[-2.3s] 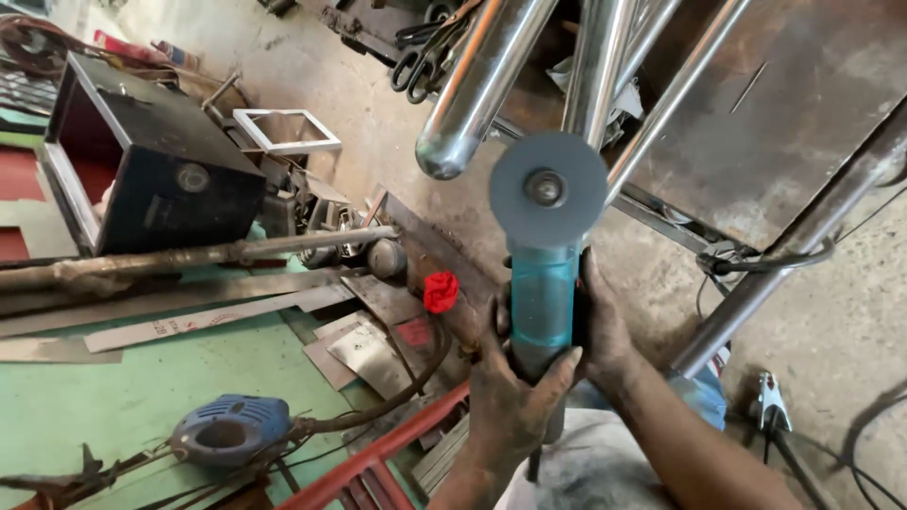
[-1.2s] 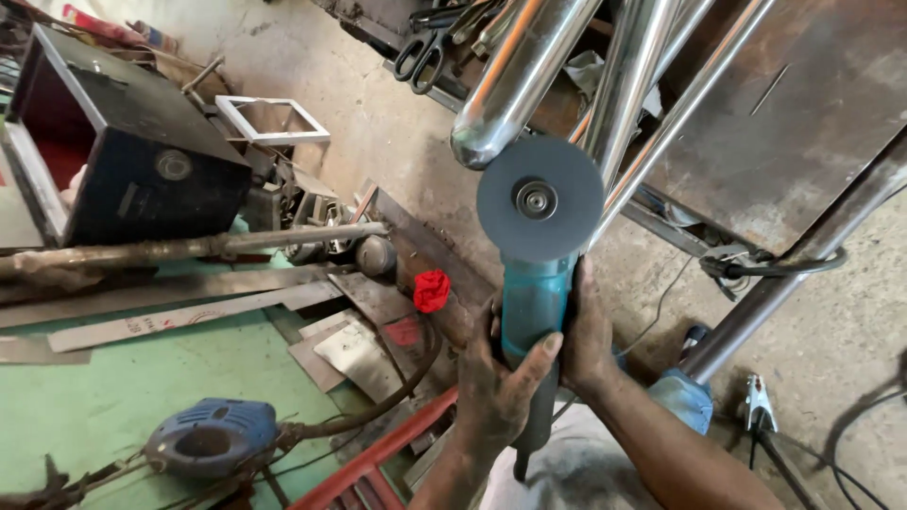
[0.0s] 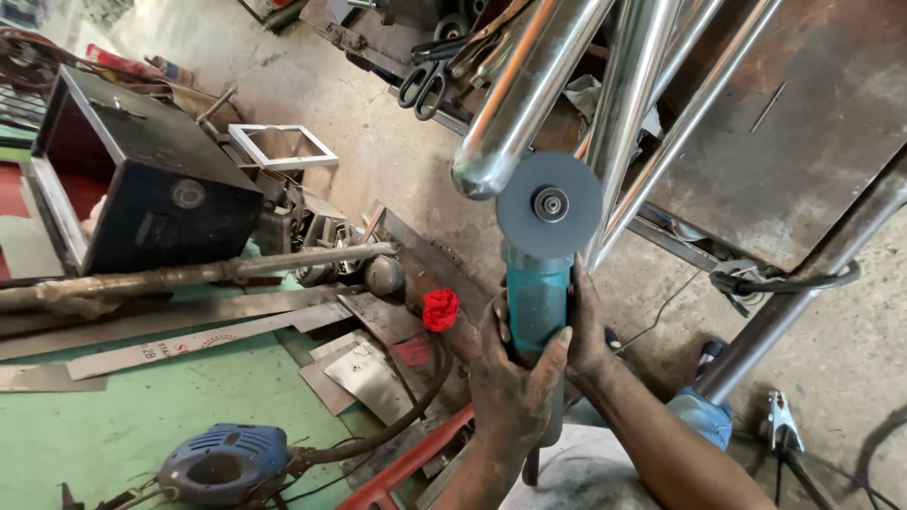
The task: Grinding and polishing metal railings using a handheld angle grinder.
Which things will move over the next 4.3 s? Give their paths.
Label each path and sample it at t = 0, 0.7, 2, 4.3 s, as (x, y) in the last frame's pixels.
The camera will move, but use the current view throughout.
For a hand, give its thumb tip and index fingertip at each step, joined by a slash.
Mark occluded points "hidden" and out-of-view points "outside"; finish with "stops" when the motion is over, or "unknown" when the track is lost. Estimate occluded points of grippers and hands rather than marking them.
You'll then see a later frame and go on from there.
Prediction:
teal angle grinder with grey disc: (539, 303) (531, 303) (588, 269) (782, 425)
left hand: (564, 341)/(511, 296) (559, 339)/(511, 298) (460, 329)/(556, 277) outside
right hand: (580, 260)/(518, 266) (572, 269)/(534, 250) (652, 148)/(665, 228) (901, 346)/(883, 367)

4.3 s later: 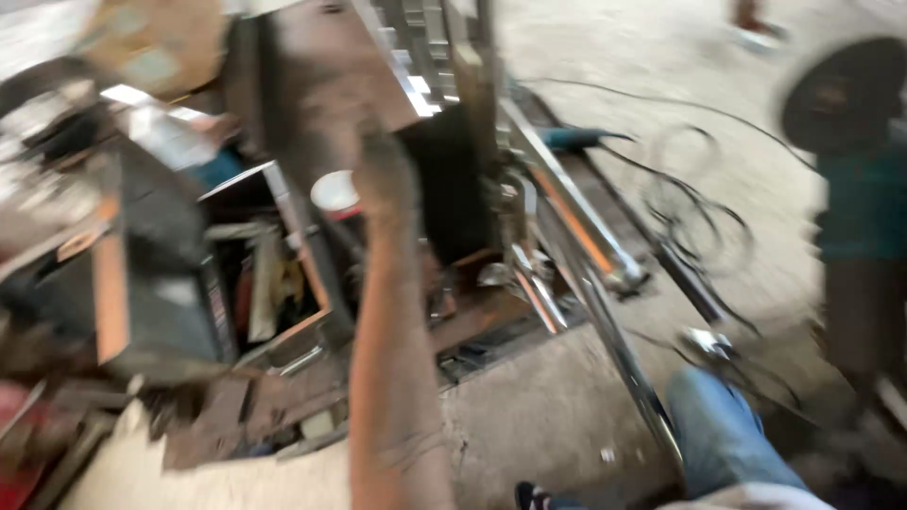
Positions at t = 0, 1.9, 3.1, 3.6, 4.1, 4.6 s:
teal angle grinder with grey disc: (864, 220) outside (863, 384) (833, 378) (776, 431) (677, 406)
left hand: (384, 136)/(370, 113) outside (831, 389)/(864, 358) (817, 410)/(824, 441) (690, 458)/(726, 457) (633, 392)/(645, 443)

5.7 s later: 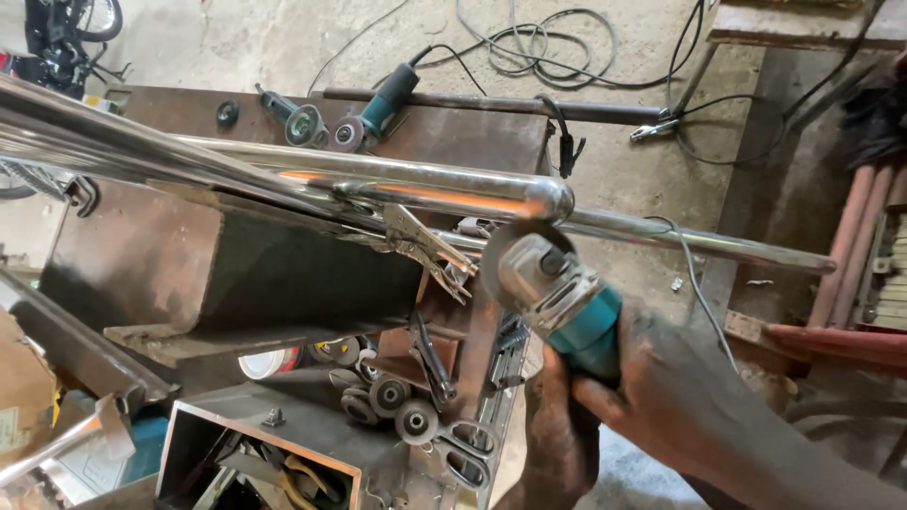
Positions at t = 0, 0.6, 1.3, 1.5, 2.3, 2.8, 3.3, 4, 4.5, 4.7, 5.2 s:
teal angle grinder with grey disc: (592, 331) (598, 338) (608, 341) (677, 333) (635, 287) (633, 278) (634, 274) (626, 287) (590, 300) (581, 299) (588, 327)
left hand: (542, 354)/(608, 348) (552, 359)/(614, 354) (563, 364)/(610, 381) (619, 349)/(636, 317) (545, 339)/(553, 276) (536, 335)/(563, 287) (532, 328)/(561, 288) (532, 342)/(553, 293) (525, 336)/(540, 282) (536, 321)/(529, 277) (536, 348)/(552, 305)
right hand: (591, 389)/(623, 334) (595, 393)/(622, 336) (604, 391)/(621, 340) (664, 316)/(649, 284) (700, 226)/(702, 210) (698, 225)/(706, 207) (705, 213)/(715, 196) (700, 263)/(696, 235) (623, 251)/(618, 245) (596, 256)/(599, 248) (611, 296)/(619, 276)

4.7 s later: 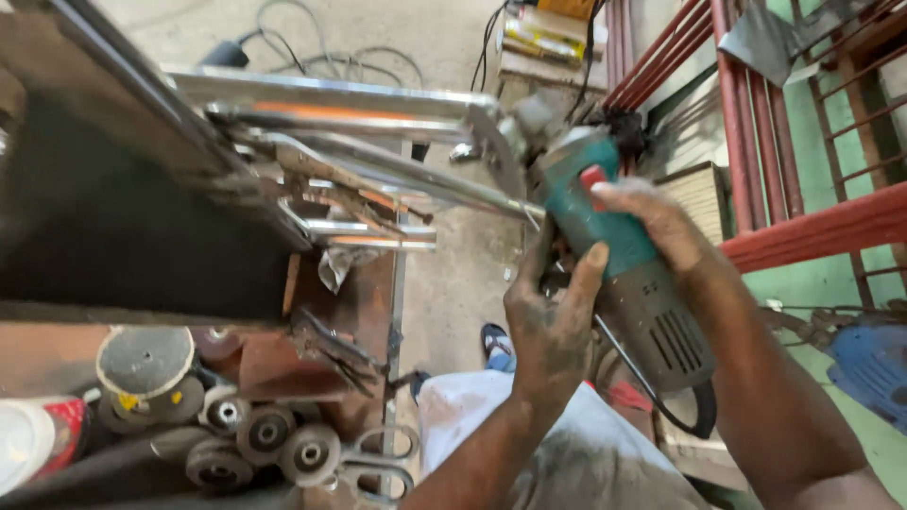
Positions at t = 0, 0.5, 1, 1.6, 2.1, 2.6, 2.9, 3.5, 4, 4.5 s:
teal angle grinder with grey disc: (612, 234) (622, 266) (646, 240) (614, 277) (595, 284) (600, 294) (603, 295) (563, 272) (558, 271) (568, 265)
left hand: (605, 243)/(560, 210) (600, 285)/(591, 240) (612, 273)/(600, 225) (583, 298)/(581, 247) (572, 309)/(562, 262) (577, 318)/(564, 269) (573, 313)/(570, 278) (535, 284)/(549, 276) (534, 280)/(550, 269) (541, 286)/(558, 273)
right hand: (604, 195)/(595, 193) (628, 235)/(617, 221) (674, 212)/(665, 198) (609, 266)/(608, 254) (598, 270)/(594, 257) (601, 281)/(610, 256) (601, 285)/(595, 262) (530, 307)/(561, 269) (538, 307)/(567, 266) (550, 300)/(578, 253)

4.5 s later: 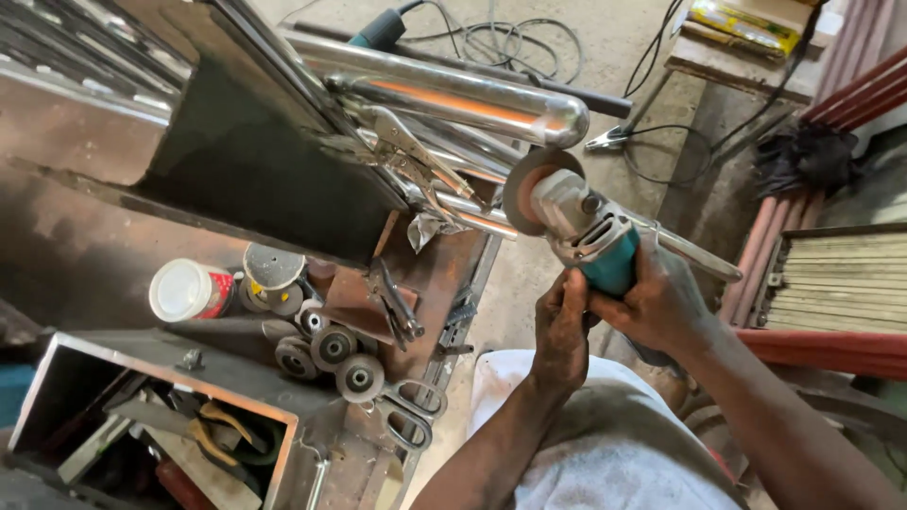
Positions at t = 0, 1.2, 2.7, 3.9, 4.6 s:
teal angle grinder with grey disc: (609, 265) (649, 272) (683, 189) (674, 171) (647, 178)
left hand: (576, 279)/(600, 270) (628, 284)/(648, 279) (639, 201)/(681, 191) (647, 187)/(662, 170) (613, 194)/(648, 184)
right hand: (580, 295)/(622, 256) (640, 313)/(660, 245) (678, 222)/(726, 173) (682, 214)/(724, 160) (658, 221)/(695, 139)

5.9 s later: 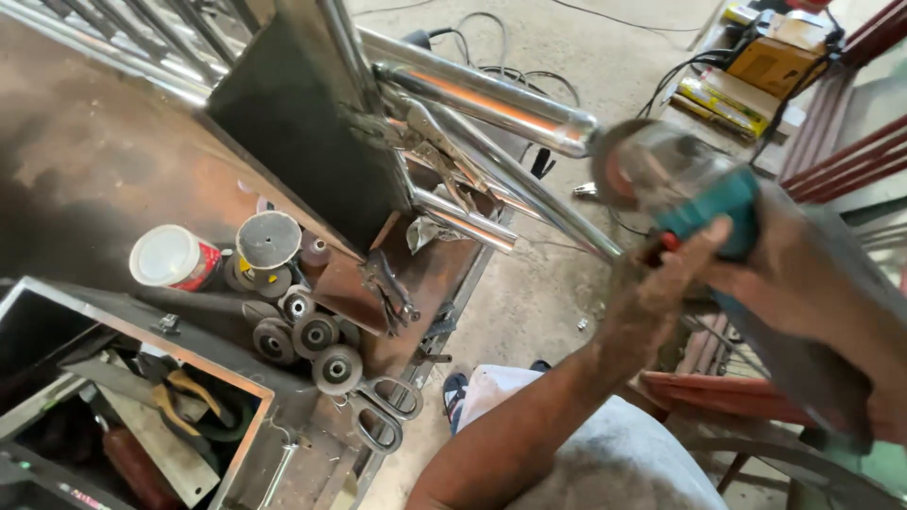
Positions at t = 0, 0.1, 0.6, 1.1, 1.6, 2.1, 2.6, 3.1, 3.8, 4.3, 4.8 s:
teal angle grinder with grey disc: (723, 227) (711, 212) (753, 214) (722, 304) (678, 324) (677, 315) (668, 316) (675, 321) (675, 319) (666, 320) (661, 315)
left hand: (712, 250)/(725, 236) (711, 231)/(720, 230) (671, 230)/(695, 227) (684, 343)/(685, 344) (742, 343)/(666, 322) (740, 342)/(651, 310) (742, 352)/(647, 306) (772, 343)/(663, 298) (753, 339)/(656, 297) (735, 343)/(645, 299) (733, 346)/(644, 298)
right hand: (698, 264)/(735, 213) (700, 250)/(729, 193) (733, 227)/(741, 223) (735, 297)/(700, 278) (698, 288)/(662, 290) (691, 285)/(635, 288) (672, 282)/(619, 290) (661, 284)/(619, 298) (662, 279)/(623, 296) (661, 278)/(620, 296) (659, 280)/(605, 294)

